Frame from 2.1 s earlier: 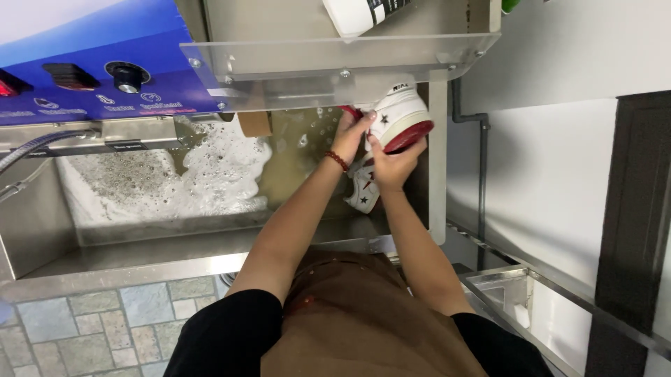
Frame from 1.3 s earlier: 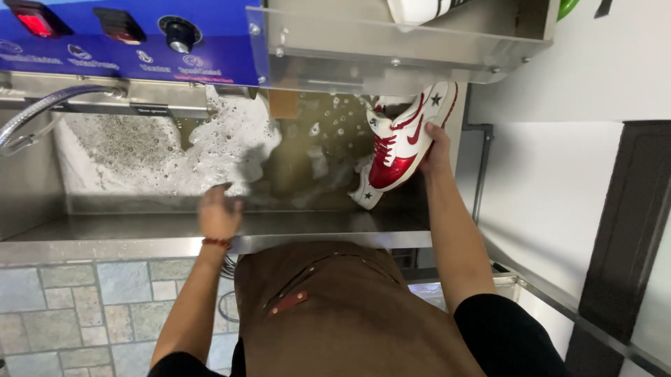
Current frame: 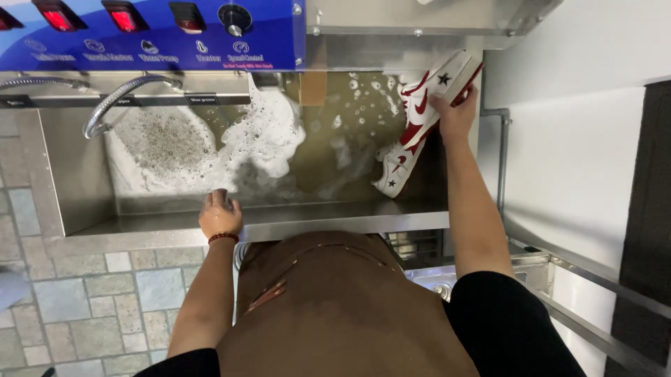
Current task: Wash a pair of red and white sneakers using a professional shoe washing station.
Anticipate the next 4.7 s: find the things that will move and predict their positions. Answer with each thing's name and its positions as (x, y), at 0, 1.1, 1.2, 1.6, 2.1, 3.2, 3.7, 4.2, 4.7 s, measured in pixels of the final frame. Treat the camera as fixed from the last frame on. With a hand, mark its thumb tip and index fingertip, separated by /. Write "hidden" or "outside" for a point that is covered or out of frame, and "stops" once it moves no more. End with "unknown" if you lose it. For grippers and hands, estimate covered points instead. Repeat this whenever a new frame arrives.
red and white sneaker: (433, 97) (417, 116) (417, 117) (424, 113) (438, 109) (424, 121) (421, 114) (432, 106) (446, 97)
right hand: (433, 97)/(460, 81) (468, 79)/(442, 67) (471, 80)/(444, 68) (477, 73)/(450, 59) (497, 66)/(476, 54) (471, 82)/(447, 75) (454, 93)/(463, 71) (447, 91)/(469, 64) (440, 95)/(475, 57)

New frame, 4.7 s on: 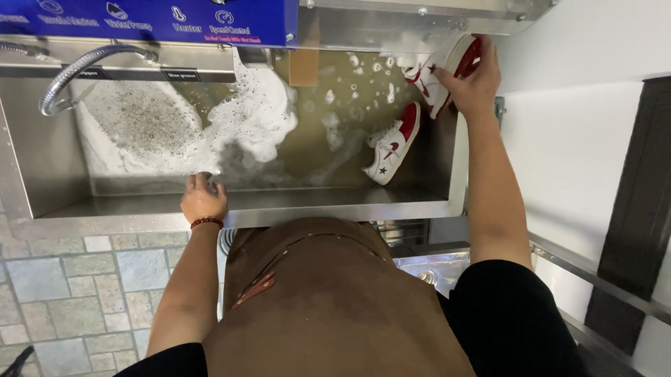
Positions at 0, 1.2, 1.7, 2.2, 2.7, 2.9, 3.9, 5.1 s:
red and white sneaker: (445, 73) (428, 109) (415, 98) (427, 105) (461, 104) (450, 92) (454, 99) (434, 89)
right hand: (438, 71)/(479, 30) (464, 72)/(455, 61) (476, 48)/(445, 36) (474, 67)/(458, 62) (481, 76)/(488, 48) (470, 64)/(479, 42) (467, 76)/(476, 49) (469, 57)/(479, 36)

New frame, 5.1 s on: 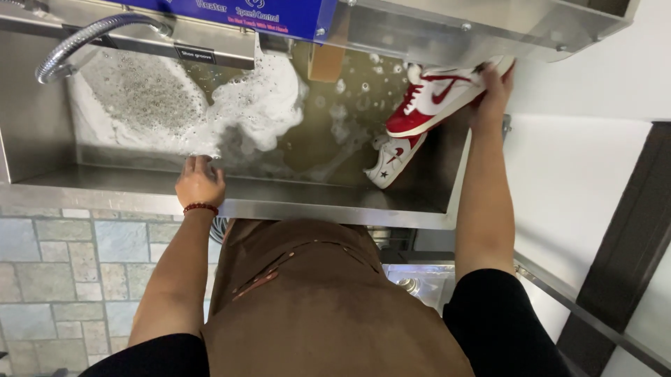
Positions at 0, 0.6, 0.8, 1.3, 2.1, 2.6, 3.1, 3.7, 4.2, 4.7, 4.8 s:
red and white sneaker: (445, 96) (459, 103) (462, 98) (472, 114) (446, 174) (366, 163) (298, 196) (405, 156) (423, 121) stops
left hand: (218, 169)/(209, 160) (220, 174)/(210, 164) (219, 173)/(212, 164) (220, 172)/(210, 162) (225, 183)/(217, 172) (221, 158)/(232, 145) (233, 154)/(245, 123) (388, 116)/(404, 121) (382, 88)/(395, 96) (386, 92)/(404, 97) (395, 89)/(415, 96)
right hand: (485, 68)/(498, 48) (515, 50)/(512, 35) (515, 54)/(512, 42) (517, 87)/(520, 67) (543, 193)/(522, 124) (462, 218)/(451, 124) (303, 282)/(385, 204) (400, 177)/(441, 180) (424, 128)/(463, 138) (422, 128)/(463, 137) (418, 131)/(461, 139)

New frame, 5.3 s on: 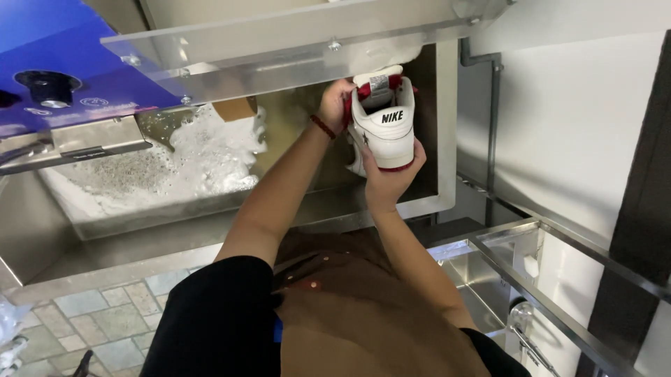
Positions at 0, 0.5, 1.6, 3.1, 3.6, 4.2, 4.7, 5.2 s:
red and white sneaker: (383, 120) (383, 114) (385, 109) (394, 106) (394, 126) (386, 165) (377, 175) (368, 189)
left hand: (351, 84)/(368, 82) (338, 69)/(356, 66) (332, 72)/(342, 73) (351, 78)/(368, 76) (353, 90)/(375, 89) (343, 193)/(347, 140) (334, 220)/(323, 171) (324, 231)/(309, 195)
right hand: (364, 151)/(411, 139) (363, 140)/(411, 126) (372, 129)/(416, 112) (377, 125)/(424, 114) (375, 153)/(425, 139) (440, 187)/(428, 145) (459, 172)/(422, 131) (453, 154)/(409, 130)

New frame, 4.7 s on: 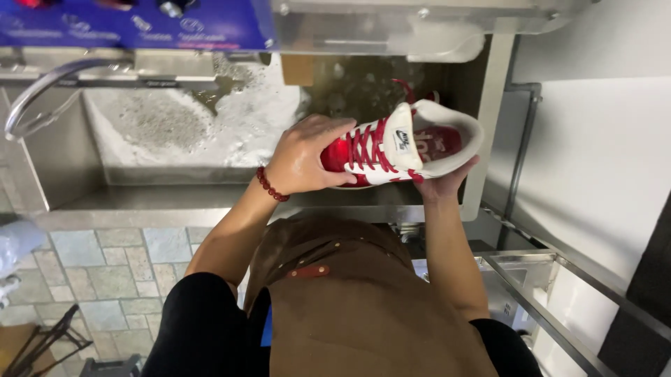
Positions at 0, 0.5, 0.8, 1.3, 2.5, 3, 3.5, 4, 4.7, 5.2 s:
red and white sneaker: (399, 147) (390, 154) (381, 157) (372, 159) (447, 118) (445, 74) (430, 73) (431, 66) (445, 86) (462, 79)
left hand: (352, 178)/(352, 124) (343, 181)/(337, 139) (331, 181)/(318, 139) (320, 193)/(307, 144) (428, 136)/(420, 82) (428, 82)/(406, 68) (422, 75)/(405, 57) (422, 68)/(403, 49) (434, 82)/(413, 67) (442, 67)/(428, 54)
right hand: (478, 159)/(447, 119) (477, 137)/(437, 110) (491, 152)/(445, 116) (492, 145)/(437, 115) (524, 98)/(494, 87) (509, 21)/(488, 17) (506, 27)/(481, 18) (505, 32)/(482, 18) (509, 18)/(484, 21) (526, 13)/(524, 9)

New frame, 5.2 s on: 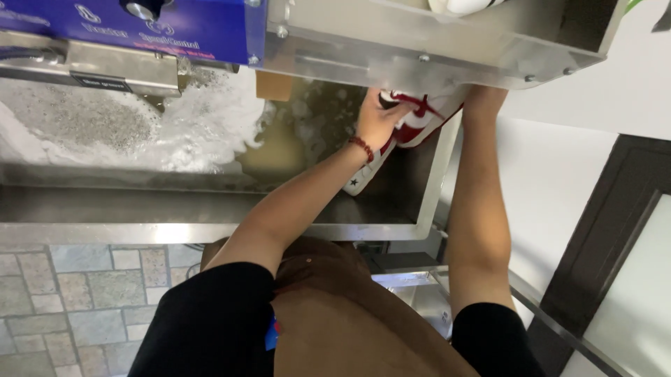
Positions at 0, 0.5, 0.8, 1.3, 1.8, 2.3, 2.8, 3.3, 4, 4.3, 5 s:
red and white sneaker: (424, 115) (405, 117) (403, 114) (408, 108) (406, 120) (397, 119) (353, 140) (226, 159) (75, 109) (62, 98) (23, 122)
left hand: (409, 105)/(396, 90) (396, 115)/(375, 102) (402, 111)/(382, 92) (402, 106)/(380, 80) (401, 108)/(380, 86) (384, 103)/(369, 86) (327, 137)/(319, 106) (216, 161)/(214, 147) (30, 60)/(31, 43) (20, 48)/(23, 28) outside/(0, 66)
right hand: (481, 63)/(479, 58) (462, 77)/(447, 67) (464, 78)/(442, 62) (470, 81)/(444, 64) (465, 112)/(442, 101) (452, 111)/(433, 107) (392, 130)/(395, 122) (237, 151)/(247, 114) (78, 104)/(79, 91) (49, 112)/(58, 80) (44, 180)/(65, 121)

